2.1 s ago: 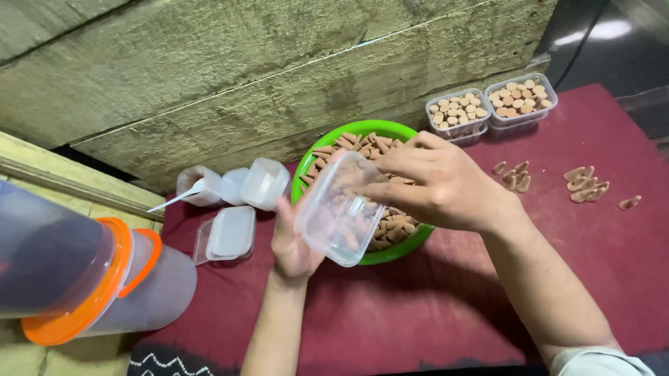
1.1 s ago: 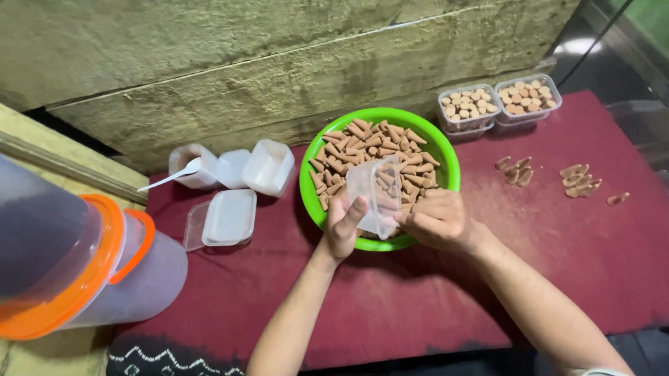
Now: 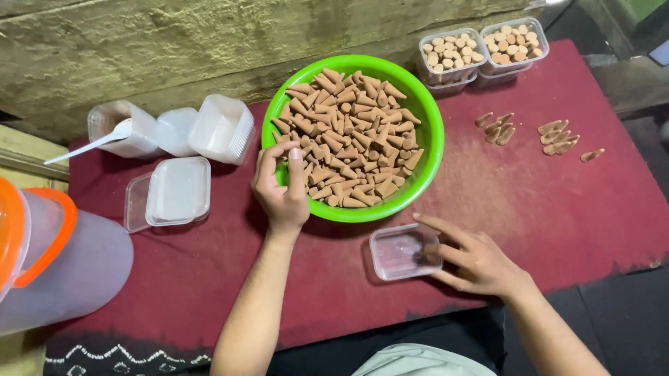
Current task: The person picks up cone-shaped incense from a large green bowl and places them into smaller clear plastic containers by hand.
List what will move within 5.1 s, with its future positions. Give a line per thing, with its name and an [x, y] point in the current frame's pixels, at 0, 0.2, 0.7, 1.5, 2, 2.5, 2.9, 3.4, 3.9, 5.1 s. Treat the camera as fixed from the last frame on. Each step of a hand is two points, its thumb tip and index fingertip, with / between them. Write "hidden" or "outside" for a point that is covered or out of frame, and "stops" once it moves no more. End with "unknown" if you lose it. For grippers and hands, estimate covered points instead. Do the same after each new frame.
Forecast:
brown incense cone: hidden hidden hidden hidden hidden hidden [405, 143] [387, 234] [373, 238] [374, 239]
right hand: [427, 269]/[422, 250] [418, 263]/[407, 240] [443, 230]/[438, 223] [479, 215]/[480, 226] [477, 218]/[482, 246] [445, 202]/[444, 185] [412, 151]/[408, 137] [404, 234]/[390, 239] [394, 245]/[377, 238] [381, 158]/[377, 157]

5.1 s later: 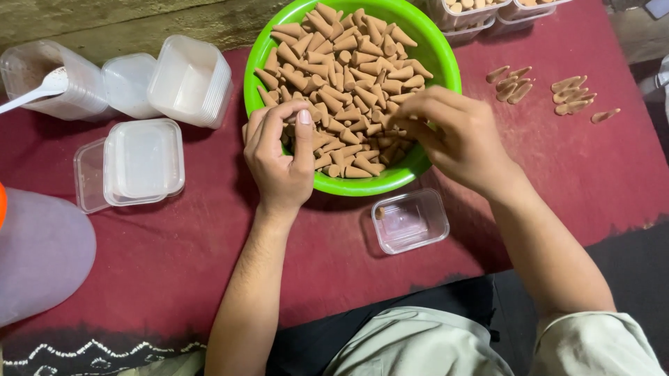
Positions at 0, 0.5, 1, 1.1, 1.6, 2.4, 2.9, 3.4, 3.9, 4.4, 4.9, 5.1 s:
brown incense cone: [394, 132] [422, 200] stops
brown incense cone: hidden hidden hidden hidden [351, 89] [393, 209] stops
brown incense cone: hidden hidden hidden hidden hidden hidden hidden [387, 148] [422, 202] [407, 205] stops
right hand: [395, 121]/[392, 120] [435, 203]/[437, 214] [433, 195]/[431, 199] [430, 177]/[422, 173] [384, 103]/[357, 82] [413, 215]/[404, 214] [422, 161]/[410, 161] [393, 156]/[400, 148] [436, 223]/[433, 208] [419, 208]/[414, 209] [427, 137]/[423, 121] [397, 113]/[407, 109]

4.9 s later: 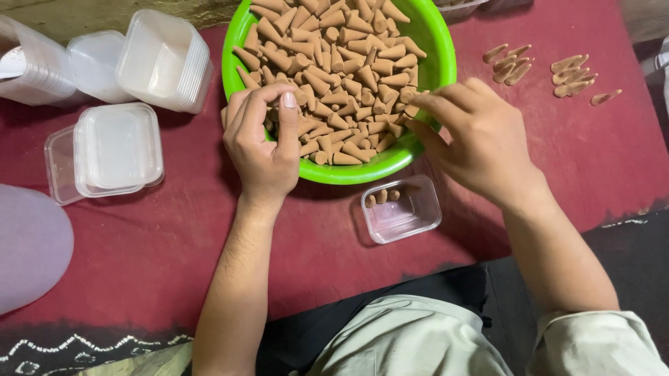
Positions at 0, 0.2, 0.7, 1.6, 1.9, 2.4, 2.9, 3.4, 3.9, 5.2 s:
brown incense cone: hidden [383, 93] [412, 119] [411, 201] stops
brown incense cone: hidden hidden hidden hidden hidden hidden [383, 72] [408, 200] [402, 204] hidden
right hand: [418, 122]/[413, 104] [387, 96]/[397, 92] [411, 125]/[406, 111] [428, 214]/[407, 203] [434, 214]/[420, 208] [416, 124]/[415, 105] [380, 76]/[401, 83] [418, 216]/[406, 204] [410, 209]/[410, 199] [400, 224]/[399, 218]

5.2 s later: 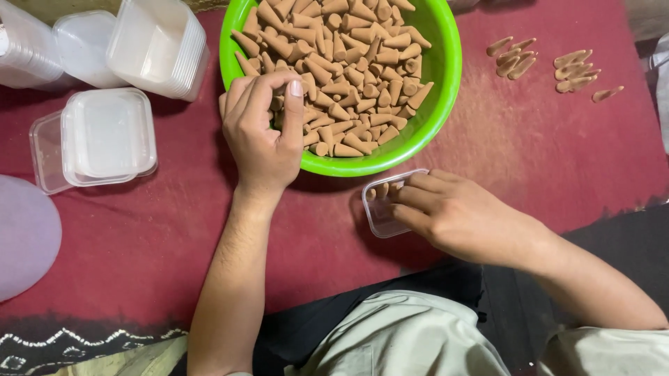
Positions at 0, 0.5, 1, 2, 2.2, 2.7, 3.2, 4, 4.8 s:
brown incense cone: hidden hidden [349, 100] [379, 206] stops
brown incense cone: hidden hidden hidden hidden hidden hidden [332, 110] [419, 209] [418, 209]
right hand: [400, 219]/[399, 213] [393, 203]/[400, 211] [360, 105]/[347, 87] [392, 219]/[391, 215] [392, 214]/[380, 208] [387, 197]/[377, 182] [344, 125]/[341, 115] [437, 217]/[420, 210] [413, 188]/[401, 175]

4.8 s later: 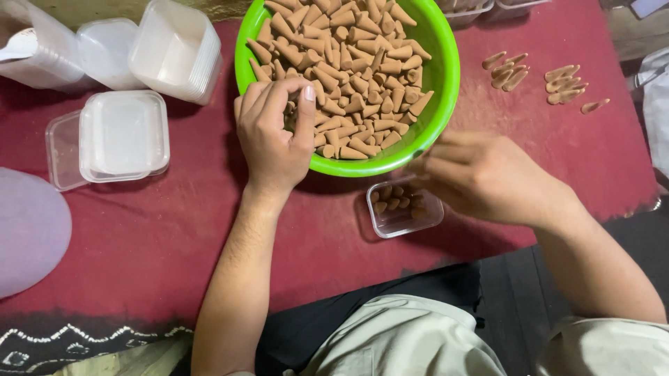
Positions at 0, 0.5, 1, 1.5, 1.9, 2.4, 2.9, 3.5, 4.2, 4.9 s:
brown incense cone: hidden [349, 105] [397, 142] [412, 215] [409, 215] [414, 217] stops
brown incense cone: hidden hidden hidden hidden hidden hidden [317, 67] [420, 218] [404, 219] [404, 219]
left hand: [307, 91]/[312, 92] [309, 89]/[311, 92] [307, 89]/[311, 90] [312, 88]/[315, 88] [316, 87]/[319, 89] [331, 90]/[316, 76] [333, 63]/[324, 77] [435, 218]/[430, 212] [400, 223]/[416, 221] [355, 91]/[350, 73]
right hand: [416, 190]/[405, 176] [360, 115]/[361, 107] [393, 146]/[399, 141] [423, 211]/[425, 219] [426, 216]/[420, 221] [443, 68]/[470, 16] [447, 80]/[458, 29] [446, 82]/[455, 36] [447, 82]/[454, 35] [452, 83]/[460, 38]

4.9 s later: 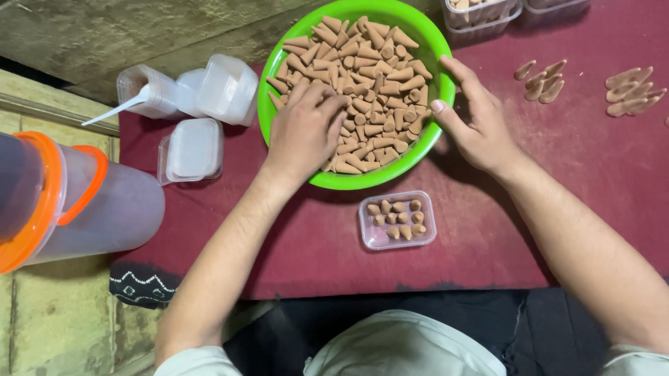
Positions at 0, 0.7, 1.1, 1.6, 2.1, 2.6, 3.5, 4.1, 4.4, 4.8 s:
brown incense cone: [343, 108] [377, 228] [379, 231] stops
brown incense cone: hidden hidden hidden hidden hidden [372, 83] [380, 162] [376, 176] [359, 195] [360, 207]
brown incense cone: hidden hidden hidden hidden hidden hidden [391, 167] [394, 180] [401, 194] [385, 197]
left hand: [345, 114]/[343, 99] [373, 228]/[374, 230] [379, 229]/[369, 232] [387, 209]/[380, 200] [379, 90]/[363, 63] [373, 96]/[379, 68] [393, 171]/[389, 149] [385, 180]/[382, 162] [366, 201]/[361, 179] [365, 211]/[366, 202]
right hand: [435, 103]/[443, 59] [435, 105]/[440, 65] [434, 106]/[441, 64] [434, 107]/[438, 66] [436, 106]/[440, 64] [436, 107]/[438, 65] [406, 177]/[406, 153] [400, 185]/[395, 175] [409, 195]/[399, 190] [389, 202]/[388, 201]

